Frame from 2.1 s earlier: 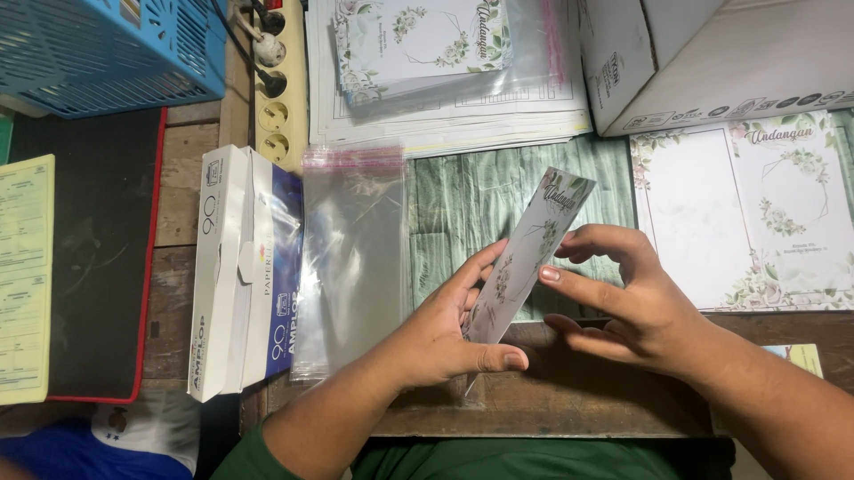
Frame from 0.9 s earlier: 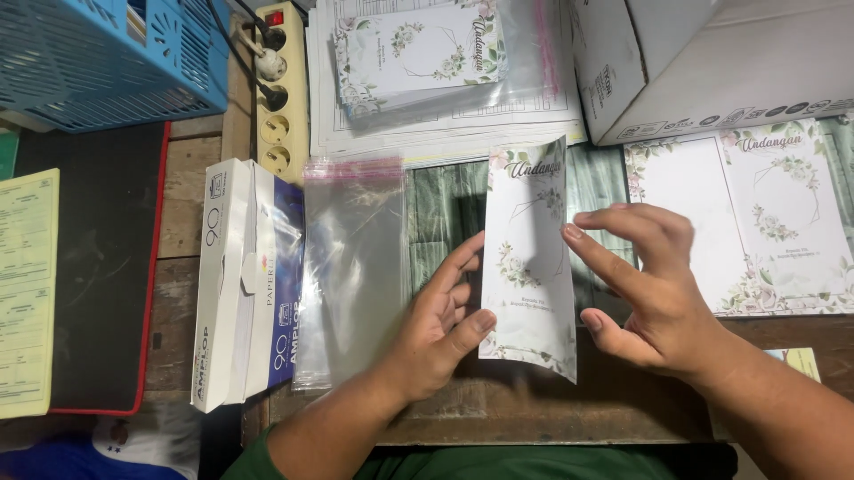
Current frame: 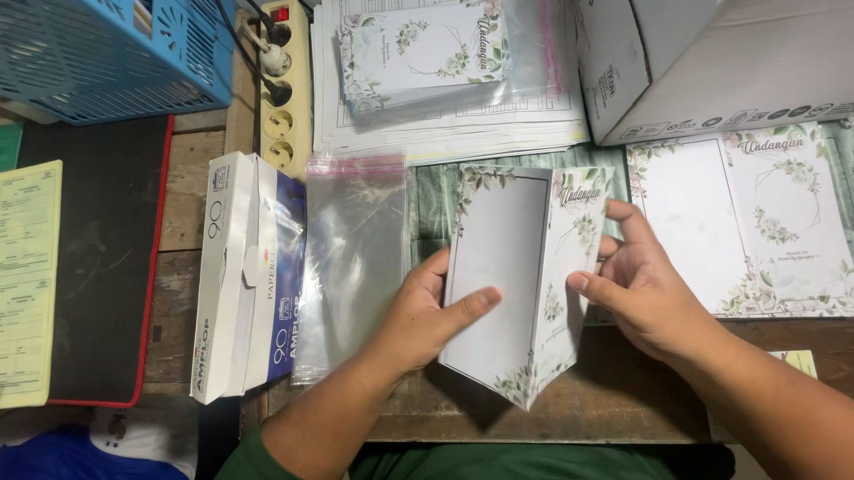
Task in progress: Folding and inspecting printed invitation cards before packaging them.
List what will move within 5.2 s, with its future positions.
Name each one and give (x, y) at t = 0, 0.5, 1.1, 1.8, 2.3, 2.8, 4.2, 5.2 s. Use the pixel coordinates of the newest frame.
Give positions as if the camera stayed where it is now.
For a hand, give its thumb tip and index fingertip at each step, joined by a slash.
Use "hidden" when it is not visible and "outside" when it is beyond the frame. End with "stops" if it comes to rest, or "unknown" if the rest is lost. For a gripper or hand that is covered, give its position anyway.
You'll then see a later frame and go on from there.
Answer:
floral invitation card: (534, 283) (510, 277) stops
left hand: (496, 292)/(489, 252) (465, 279)/(429, 225) (467, 281)/(434, 223) (473, 285)/(444, 223) (474, 283)/(441, 220) (477, 286)/(437, 214) stops
right hand: (578, 280)/(596, 215) (570, 284)/(558, 221) (529, 362)/(502, 326) (516, 272)/(512, 230) (532, 293)/(519, 264) (530, 357)/(512, 334) (530, 400)/(524, 369) (517, 325)/(521, 300)

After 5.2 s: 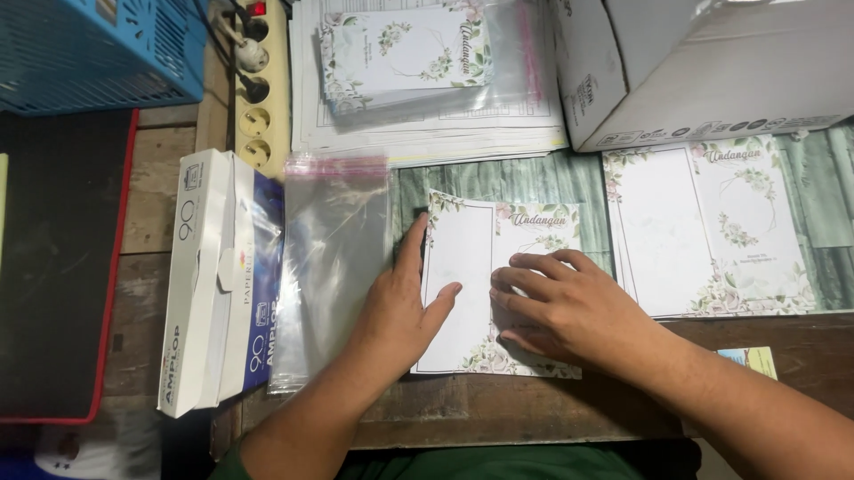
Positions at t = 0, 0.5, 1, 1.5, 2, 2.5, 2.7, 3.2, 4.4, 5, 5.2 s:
floral invitation card: (495, 287) (494, 286) (502, 263) (514, 263) (739, 216) (708, 230) (708, 230) (706, 229) hidden hidden hidden
stack of floral invitation cards: (706, 227) (706, 227) (706, 227) (706, 227) (706, 227) (706, 227) (706, 227) (706, 227) (727, 224) stops
left hand: (457, 291)/(424, 217) (456, 294)/(421, 218) (465, 291)/(452, 249) (451, 271)/(455, 246) (469, 291)/(471, 264) (476, 299)/(483, 276) (478, 304)/(487, 280) (480, 306)/(486, 281) stops
right hand: (501, 329)/(504, 304) (495, 346)/(498, 327) (589, 243)/(630, 139) (592, 254)/(591, 238) (786, 207)/(807, 173) (755, 197)/(794, 174) (760, 196)/(791, 173) (752, 186)/(789, 175) (702, 220)/(805, 165) (701, 221)/(811, 175) (700, 221)/(814, 173)

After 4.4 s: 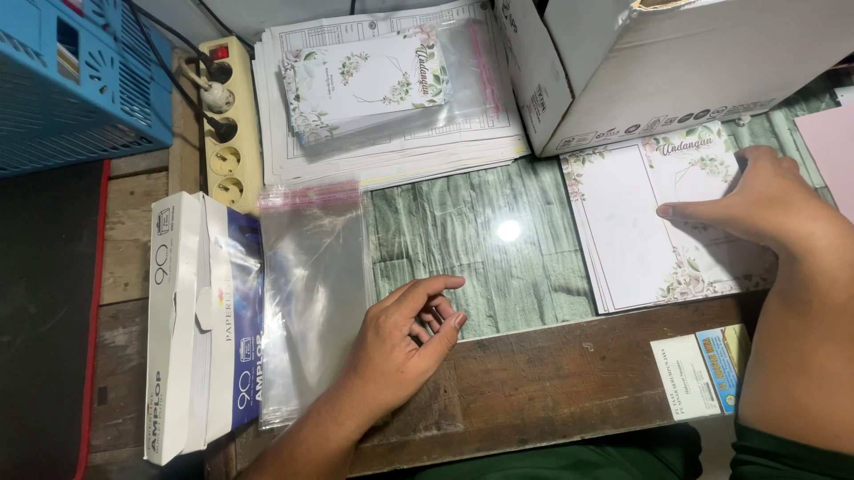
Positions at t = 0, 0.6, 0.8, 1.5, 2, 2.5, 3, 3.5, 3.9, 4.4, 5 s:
stack of floral invitation cards: (664, 219) (664, 219) (665, 218) (672, 220) (662, 225) (649, 224) (647, 224) (650, 230) (650, 228) (657, 222) (561, 241)
left hand: (459, 319)/(463, 287) (459, 320)/(463, 288) (461, 321)/(463, 288) (460, 322)/(464, 288) (459, 322)/(462, 285) (461, 325)/(465, 290) (460, 325)/(463, 285) (462, 323)/(463, 285) (464, 326)/(465, 285) (464, 326)/(466, 284) (481, 367)/(443, 256)
right hand: (662, 213)/(749, 152) (662, 214)/(756, 161) (661, 214)/(759, 159) (659, 213)/(752, 161) (663, 216)/(753, 161) (613, 176)/(641, 140) (613, 176)/(639, 145) (615, 169)/(644, 153) (617, 174)/(639, 152) (643, 155)/(665, 151) (629, 252)/(641, 240)

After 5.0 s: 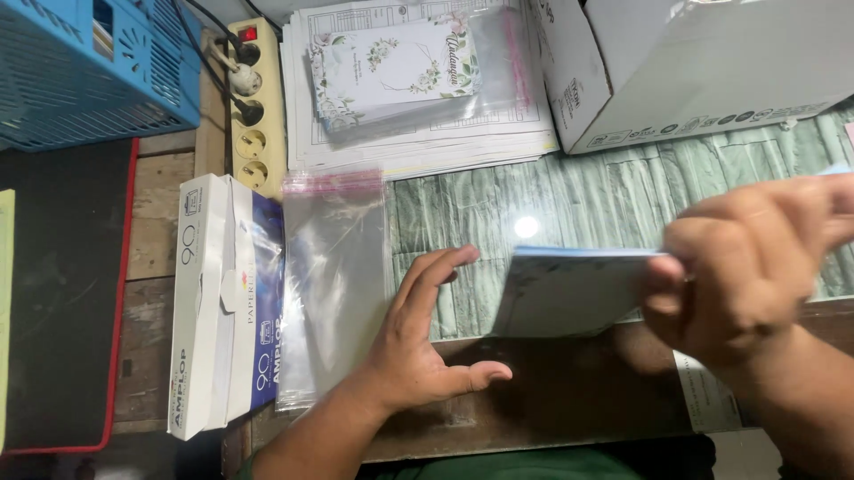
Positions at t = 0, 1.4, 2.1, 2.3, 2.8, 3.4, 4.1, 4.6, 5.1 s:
stack of floral invitation cards: (660, 273) (569, 294) (557, 263) (561, 265) (572, 276) (567, 267) (564, 336) (562, 326) (579, 301)
left hand: (505, 371)/(471, 256) (497, 323)/(454, 257) (463, 301)/(461, 263) (462, 303)/(469, 265) (468, 311)/(466, 274) (468, 301)/(466, 249) (475, 347)/(490, 294) (486, 360)/(491, 294) (482, 343)/(494, 285)
right hand: (673, 265)/(683, 251) (603, 313)/(630, 249) (591, 302)/(593, 263) (588, 292)/(584, 267) (584, 303)/(593, 268) (572, 287)/(571, 254) (603, 303)/(554, 279) (606, 316)/(568, 281) (584, 318)/(579, 296)

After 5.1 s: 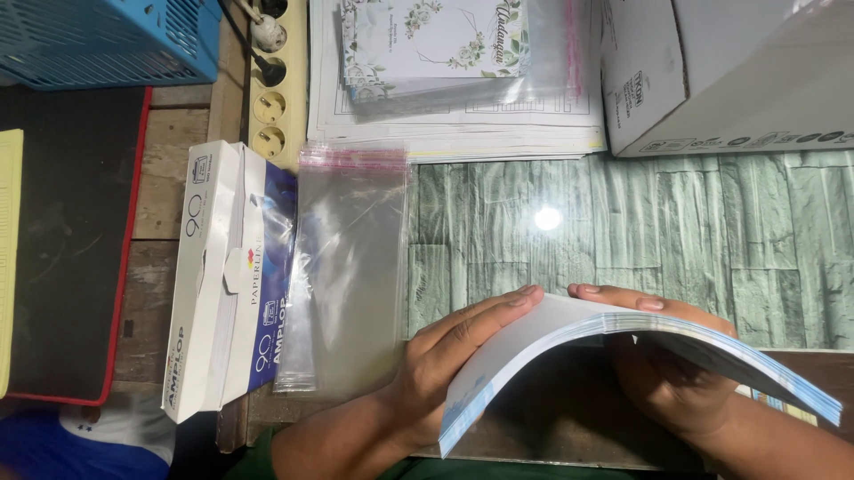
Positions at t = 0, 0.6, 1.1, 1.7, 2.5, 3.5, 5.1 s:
stack of floral invitation cards: (611, 327) (616, 330) (582, 262) (578, 241) (550, 300) (562, 306) (587, 279)
left hand: (500, 365)/(520, 300) (503, 359)/(522, 306) (419, 363)/(473, 282) (521, 333)/(524, 289) (482, 327)/(492, 294) (497, 311)/(425, 338) (480, 297)/(490, 261)
right hand: (610, 339)/(607, 314) (617, 351)/(655, 317) (616, 288)/(638, 229) (601, 288)/(633, 231) (631, 293)/(616, 269) (623, 298)/(616, 282) (615, 311)/(639, 276)

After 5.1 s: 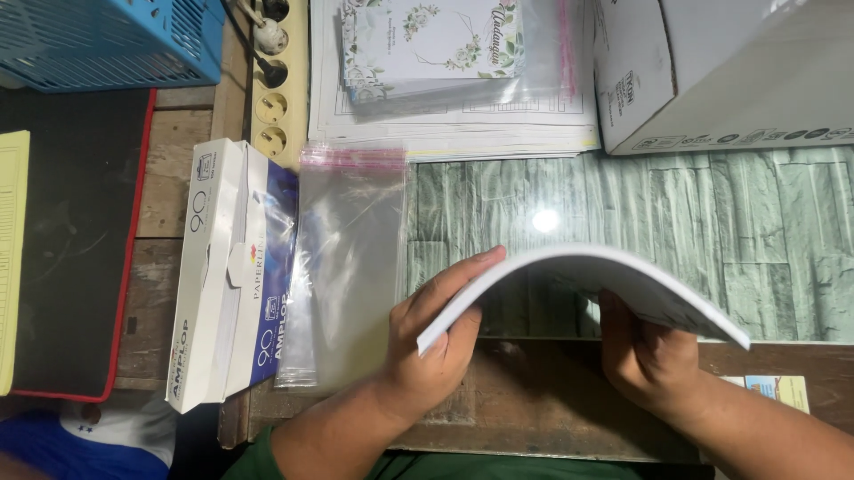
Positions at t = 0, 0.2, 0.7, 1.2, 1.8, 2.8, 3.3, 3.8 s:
stack of floral invitation cards: (580, 273) (576, 250) (581, 252) (564, 266) (575, 363) (554, 249) (554, 261) (568, 265)
left hand: (475, 291)/(485, 254) (478, 285)/(483, 245) (478, 289)/(478, 254) (483, 295)/(490, 289) (429, 369)/(525, 311) (467, 293)/(474, 257) (473, 283)/(452, 256) (480, 288)/(473, 268)
right hand: (610, 307)/(632, 272) (605, 315)/(626, 277) (611, 295)/(628, 250) (630, 302)/(628, 273) (657, 341)/(657, 335) (620, 284)/(635, 222) (602, 304)/(630, 259) (609, 299)/(629, 267)

